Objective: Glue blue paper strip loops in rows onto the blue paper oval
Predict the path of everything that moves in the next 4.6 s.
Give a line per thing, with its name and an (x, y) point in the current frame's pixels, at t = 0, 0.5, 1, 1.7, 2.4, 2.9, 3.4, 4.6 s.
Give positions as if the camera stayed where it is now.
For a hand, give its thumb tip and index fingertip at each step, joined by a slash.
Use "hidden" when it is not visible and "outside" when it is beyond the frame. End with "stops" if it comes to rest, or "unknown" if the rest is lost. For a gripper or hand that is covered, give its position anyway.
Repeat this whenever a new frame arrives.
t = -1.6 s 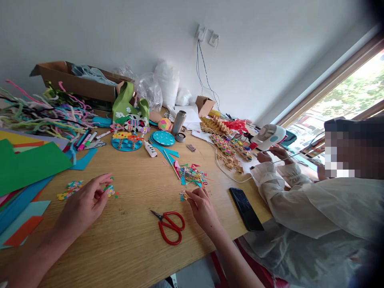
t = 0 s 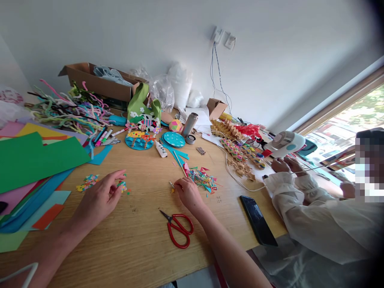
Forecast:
left hand: (121, 185)/(124, 172) (121, 186)/(125, 172) (122, 186)/(125, 173) (122, 186)/(127, 173) (124, 187)/(129, 175) (126, 188)/(130, 177) (127, 188)/(130, 177) (128, 190)/(133, 178)
right hand: (177, 184)/(173, 187) (194, 184)/(190, 183) (191, 193)/(188, 195) (178, 185)/(174, 186) (174, 187)/(171, 189) (176, 185)/(172, 188) (178, 186)/(173, 187) (176, 188)/(173, 191)

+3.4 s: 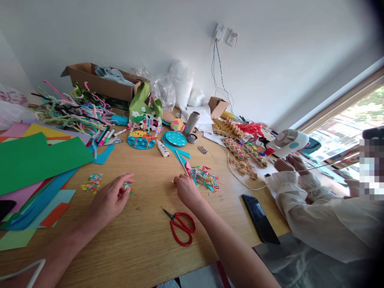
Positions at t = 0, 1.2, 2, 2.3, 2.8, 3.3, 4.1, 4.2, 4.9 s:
small bunch of colorful paper scraps: (174, 183) (174, 184) (173, 185) (174, 185) (182, 186) hidden hidden hidden (196, 196)
right hand: (180, 185)/(175, 186) (179, 187)/(175, 189) (176, 191)/(174, 191) (182, 192)/(173, 187) (190, 192)/(180, 187) (184, 182)/(182, 186) (187, 185)/(180, 183) (186, 185)/(179, 185) (201, 191)/(194, 187)

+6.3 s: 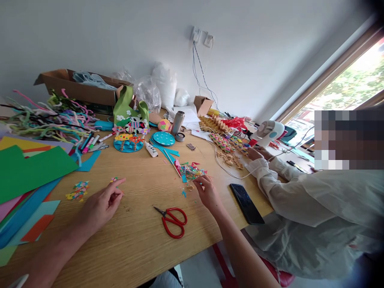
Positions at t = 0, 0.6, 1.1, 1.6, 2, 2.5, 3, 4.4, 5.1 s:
left hand: (120, 193)/(125, 180) (121, 194)/(125, 181) (120, 193)/(124, 180) (120, 193)/(125, 180) (121, 194)/(125, 181) (121, 194)/(126, 181) (121, 194)/(126, 181) (97, 175)/(92, 165) (98, 183)/(103, 171)
right hand: (195, 182)/(192, 184) (185, 187)/(189, 171) (186, 182)/(185, 168) (182, 188)/(173, 173) (186, 192)/(175, 179) (184, 190)/(172, 180) (192, 190)/(180, 180) (193, 180)/(190, 177) (193, 180)/(194, 175)

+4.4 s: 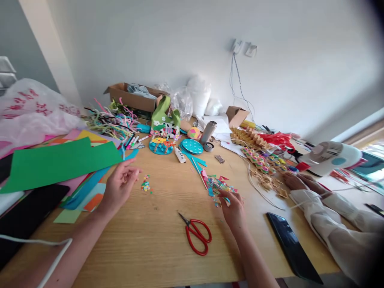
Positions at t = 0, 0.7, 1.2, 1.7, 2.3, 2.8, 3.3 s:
left hand: (138, 170)/(135, 161) (137, 177)/(142, 167) (140, 182)/(149, 172) (138, 184)/(149, 174) (139, 182)/(146, 172) (138, 179)/(140, 183) (139, 182)/(133, 190)
right hand: (221, 195)/(217, 191) (221, 195)/(222, 190) (223, 195)/(223, 191) (220, 194)/(221, 190) (222, 194)/(224, 191) (222, 197)/(223, 199) (221, 195)/(227, 198)

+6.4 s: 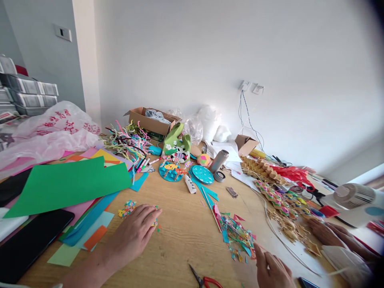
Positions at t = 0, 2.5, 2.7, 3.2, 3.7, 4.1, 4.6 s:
blue paper oval with pale spots: (203, 174) (203, 174) (203, 174) (201, 171) (200, 172) (201, 171) (213, 177)
right hand: (253, 251)/(257, 267) (292, 204)/(263, 217) (225, 156)/(219, 161) (199, 176)/(201, 172) (199, 177)/(201, 174) (202, 174)/(204, 173) (224, 174)/(218, 179)

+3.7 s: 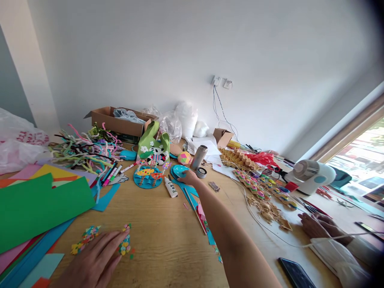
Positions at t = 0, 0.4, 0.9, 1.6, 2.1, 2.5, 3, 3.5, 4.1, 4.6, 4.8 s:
blue paper oval with pale spots: (181, 171) (182, 171) (191, 177) (154, 236) (131, 246) (136, 251) (137, 254) (135, 260) (136, 259) (123, 275) (128, 275)
left hand: (119, 256)/(130, 233) (119, 258)/(130, 233) (122, 256)/(130, 233) (115, 244)/(129, 240) (116, 242)/(120, 234) (116, 243)/(123, 234) (116, 245)/(123, 236) (122, 255)/(128, 249) (121, 255)/(128, 240) (114, 254)/(118, 217) (111, 247)/(119, 226)
right hand: (180, 177)/(182, 173) (183, 173)/(185, 172) (203, 172)/(198, 177) (177, 246)/(169, 232) (166, 275)/(171, 228) (163, 252)/(154, 255) (165, 256)/(156, 260) (164, 263)/(155, 269) (166, 259)/(158, 268) (163, 271)/(149, 266) (171, 266)/(152, 264)

